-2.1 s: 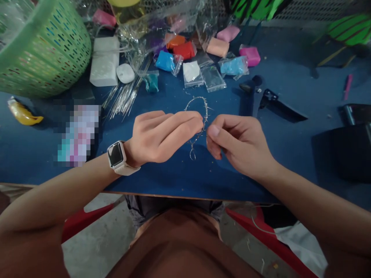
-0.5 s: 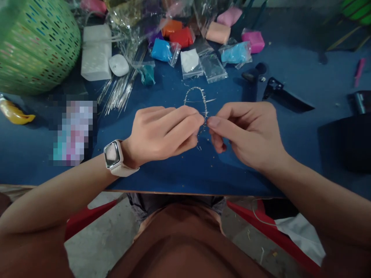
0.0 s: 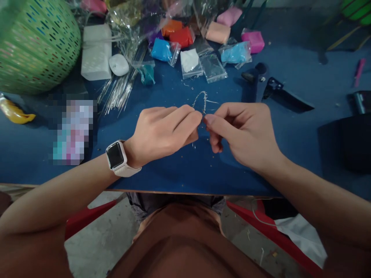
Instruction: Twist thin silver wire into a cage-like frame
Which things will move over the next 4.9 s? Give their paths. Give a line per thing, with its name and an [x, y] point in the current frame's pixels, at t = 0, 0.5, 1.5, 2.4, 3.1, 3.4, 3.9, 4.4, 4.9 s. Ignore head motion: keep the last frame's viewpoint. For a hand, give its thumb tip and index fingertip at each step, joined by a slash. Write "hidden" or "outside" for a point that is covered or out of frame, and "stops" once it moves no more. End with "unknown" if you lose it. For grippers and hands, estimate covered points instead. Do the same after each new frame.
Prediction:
silver wire cage frame: [199, 111] [196, 105] [197, 122] [200, 144] [198, 139] [196, 133] [192, 129] [188, 122] [187, 127]
left hand: [190, 119]/[192, 127] [191, 117]/[196, 124] [190, 127]/[200, 125] [193, 128]/[201, 130] [199, 126]/[201, 132] [201, 120]/[200, 125] [213, 121]/[196, 126] [213, 116]/[195, 123] [201, 118]/[195, 120]
right hand: [191, 116]/[212, 136] [193, 119]/[208, 132] [193, 115]/[213, 133] [195, 125]/[212, 142] [194, 124]/[206, 139] [195, 126]/[204, 129] [204, 123]/[207, 135] [205, 117]/[204, 128] [200, 128]/[204, 128]

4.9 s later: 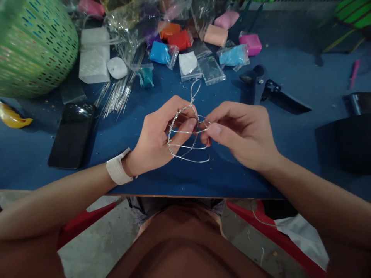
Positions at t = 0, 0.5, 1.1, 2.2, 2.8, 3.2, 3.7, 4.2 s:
silver wire cage frame: [186, 131] [192, 131] [193, 128] [192, 128] [189, 130] [192, 134] [192, 134] [192, 139]
left hand: [200, 122]/[194, 124] [209, 126]/[200, 124] [213, 124]/[199, 126] [213, 126]/[202, 128] [212, 127]/[196, 133] [212, 131]/[197, 135] [209, 128]/[200, 130] [197, 126]/[201, 131]
right hand: [200, 133]/[204, 132] [195, 133]/[202, 131] [192, 136]/[202, 136] [204, 126]/[207, 132] [206, 133]/[209, 136] [199, 139]/[207, 135] [197, 132]/[208, 136] [192, 132]/[205, 137]

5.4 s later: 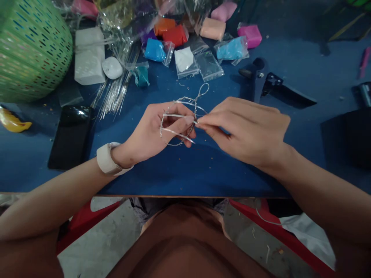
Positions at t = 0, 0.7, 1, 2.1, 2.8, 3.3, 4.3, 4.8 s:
silver wire cage frame: [180, 122] [182, 121] [186, 134] [192, 133] [182, 125] [178, 132] [176, 122] [178, 123]
left hand: [207, 119]/[194, 127] [210, 119]/[193, 125] [207, 125]/[196, 122] [202, 125]/[196, 123] [209, 124]/[195, 123] [210, 124]/[195, 128] [206, 130]/[191, 125] [204, 132]/[191, 128]
right hand: [199, 119]/[195, 132] [196, 123]/[194, 133] [196, 136]/[200, 128] [189, 127]/[199, 128] [191, 131]/[200, 135] [196, 149]/[199, 136] [196, 122]/[196, 124] [191, 123]/[199, 129]

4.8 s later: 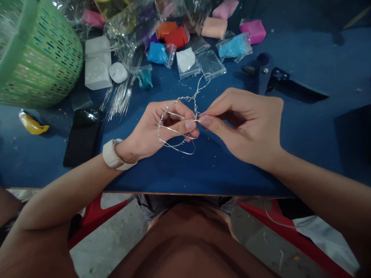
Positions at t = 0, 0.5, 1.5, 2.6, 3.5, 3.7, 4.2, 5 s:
silver wire cage frame: [179, 122] [186, 122] [180, 127] [180, 121] [185, 132] [184, 133] [185, 131] [189, 133]
left hand: [204, 130]/[192, 126] [205, 126]/[193, 123] [203, 132]/[197, 133] [202, 124]/[191, 123] [206, 132]/[194, 126] [205, 130]/[193, 130] [204, 128]/[192, 129] [188, 120]/[190, 127]
right hand: [191, 122]/[199, 127] [189, 114]/[200, 123] [194, 130]/[198, 123] [190, 130]/[197, 121] [190, 129]/[198, 112] [190, 128]/[197, 112] [190, 127]/[195, 110] [188, 126]/[194, 111]

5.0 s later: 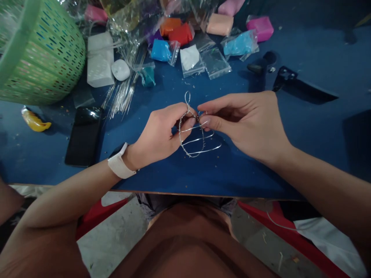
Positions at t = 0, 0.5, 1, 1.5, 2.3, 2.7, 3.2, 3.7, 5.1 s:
silver wire cage frame: [192, 132] [191, 133] [192, 137] [198, 151] [190, 128] [195, 131] [198, 134] [196, 133] [195, 140]
left hand: [191, 120]/[193, 126] [192, 122]/[194, 128] [211, 126]/[192, 134] [218, 144]/[196, 146] [201, 122]/[200, 123] [198, 121]/[201, 123] [197, 122]/[200, 127] [197, 121]/[201, 123] [204, 125]/[205, 128]
right hand: [191, 125]/[198, 110] [192, 127]/[197, 112] [195, 129]/[197, 116] [196, 141]/[198, 133] [195, 126]/[210, 113] [196, 129]/[209, 112] [195, 134]/[213, 116] [201, 128]/[215, 115] [206, 129]/[215, 120]

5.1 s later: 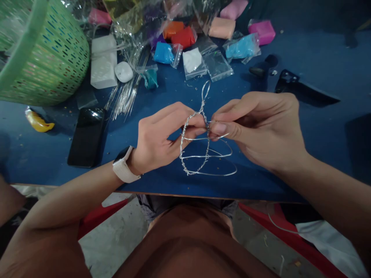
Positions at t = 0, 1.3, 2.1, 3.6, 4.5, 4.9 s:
silver wire cage frame: [198, 142] [200, 147] [195, 149] [226, 169] [215, 170] [212, 167]
left hand: [207, 127]/[208, 130] [205, 130]/[206, 132] [214, 137]/[213, 138] [207, 150]/[193, 151] [212, 149]/[202, 150] [215, 147]/[209, 145]
right hand: [210, 131]/[219, 122] [217, 140]/[222, 123] [223, 151]/[227, 131] [201, 153]/[206, 147] [214, 154]/[209, 153] [205, 161]/[211, 160]

